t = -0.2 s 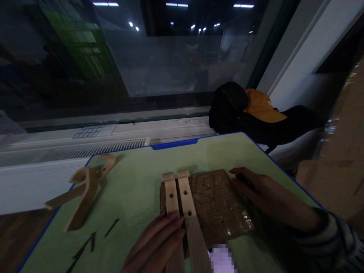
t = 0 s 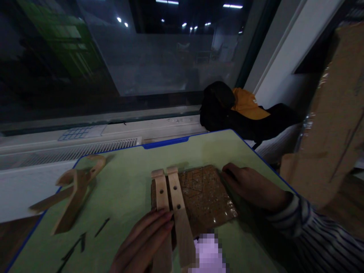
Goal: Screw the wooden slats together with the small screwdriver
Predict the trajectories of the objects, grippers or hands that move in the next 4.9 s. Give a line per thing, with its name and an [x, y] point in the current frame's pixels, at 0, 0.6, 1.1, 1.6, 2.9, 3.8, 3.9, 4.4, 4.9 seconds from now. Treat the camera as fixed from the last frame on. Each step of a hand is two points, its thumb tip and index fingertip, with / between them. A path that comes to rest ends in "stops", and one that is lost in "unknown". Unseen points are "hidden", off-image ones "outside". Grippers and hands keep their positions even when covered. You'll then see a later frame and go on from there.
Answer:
small black-handled screwdriver: [229, 174] [236, 185] stops
curved wooden slat with two holes: [76, 197] [76, 197] [76, 197] [76, 197] [79, 185] [91, 203] [99, 199] [142, 213] [204, 162]
left hand: [162, 251]/[172, 224] [169, 244]/[172, 222] [162, 256]/[156, 225] [163, 248]/[157, 218] [72, 202]/[89, 198] [90, 232]/[110, 226] [93, 231]/[110, 229] outside/[114, 238] [174, 248]/[172, 221]
right hand: [223, 176]/[222, 173] [223, 175]/[223, 166] [210, 180]/[205, 168] [210, 176]/[206, 165] [98, 179]/[102, 171] [70, 198]/[79, 187] [83, 185]/[91, 177] [145, 153]/[144, 146] [208, 145]/[202, 142]

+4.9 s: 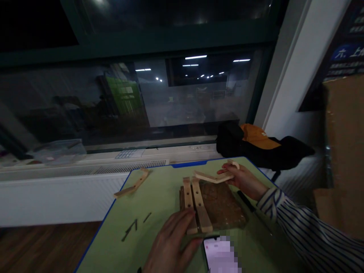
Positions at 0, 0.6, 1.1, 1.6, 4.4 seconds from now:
curved wooden slat with two holes: [218, 179] [215, 190] [212, 184] [211, 182] [209, 200]
left hand: [197, 237]/[196, 215] [199, 214]/[198, 195] [204, 200]/[208, 194] [213, 187]/[214, 187] [208, 175]/[211, 181]
right hand: [221, 166]/[217, 165] [214, 167]/[210, 166] [211, 163]/[206, 166] [211, 171]/[207, 169] unknown

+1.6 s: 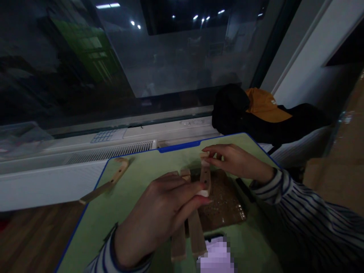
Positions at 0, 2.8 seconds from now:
curved wooden slat with two holes: [205, 180] [206, 203]
left hand: [210, 200]/[210, 194] [202, 168]/[206, 174]

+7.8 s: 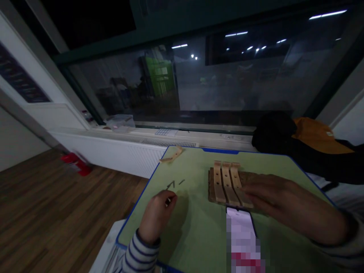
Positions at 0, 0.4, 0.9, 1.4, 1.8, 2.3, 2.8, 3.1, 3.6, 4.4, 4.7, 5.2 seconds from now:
dark metal screw: [181, 182] [183, 180] [185, 177] [187, 174] [197, 172] [211, 166] [244, 169] [243, 174] [238, 172] [235, 175] stops
left hand: [175, 196]/[178, 199] [181, 184]/[179, 181] [181, 183]/[183, 186] [185, 179]/[186, 182] [196, 179]/[195, 178] [211, 169]/[215, 176] [217, 173]/[223, 181] [224, 186]/[236, 185] [234, 184]/[248, 183] [235, 192]/[242, 191] [235, 187]/[242, 191] [234, 189]/[244, 191]
right hand: [249, 200]/[240, 197] [198, 180]/[195, 174] [189, 182]/[187, 176] [188, 177]/[186, 173] [195, 174]/[192, 170] [213, 167]/[208, 162] [245, 169]/[241, 162] [246, 176]/[241, 173] [245, 176]/[236, 171] [242, 177]/[234, 175] [241, 178]/[234, 177] [241, 180]/[235, 179]

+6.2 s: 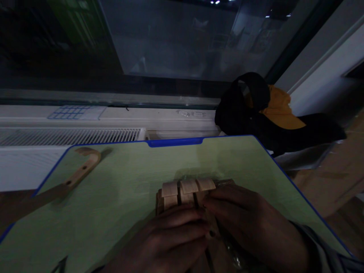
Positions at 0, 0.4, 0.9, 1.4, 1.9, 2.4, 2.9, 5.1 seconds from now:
small black-handled screwdriver: hidden hidden hidden [264, 217] [248, 200] [276, 195] [262, 190] hidden
left hand: [207, 251]/[225, 245] [205, 257]/[222, 246] [205, 267]/[215, 244] [181, 242]/[190, 235] [203, 234]/[206, 229] [203, 233]/[202, 229] [192, 240]/[199, 223] unknown
right hand: [210, 216]/[205, 219] [213, 215]/[202, 210] [230, 215]/[217, 209] [280, 210]/[270, 210] [246, 204]/[246, 197] [275, 192]/[264, 177] [270, 194]/[275, 164] unknown

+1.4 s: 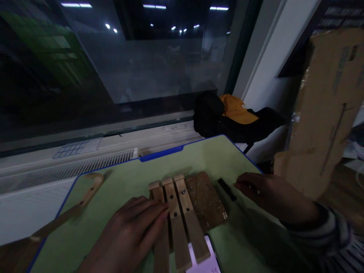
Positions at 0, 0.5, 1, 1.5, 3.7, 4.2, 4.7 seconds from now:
small black-handled screwdriver: [230, 193] [227, 187] [228, 173] [196, 168] hidden hidden hidden
left hand: [163, 215]/[171, 212] [180, 210]/[186, 210] [181, 211]/[184, 211] [176, 218]/[181, 207] unknown
right hand: [238, 185]/[235, 187] [224, 190]/[226, 185] [226, 171]/[222, 164] [200, 169]/[200, 152] unknown

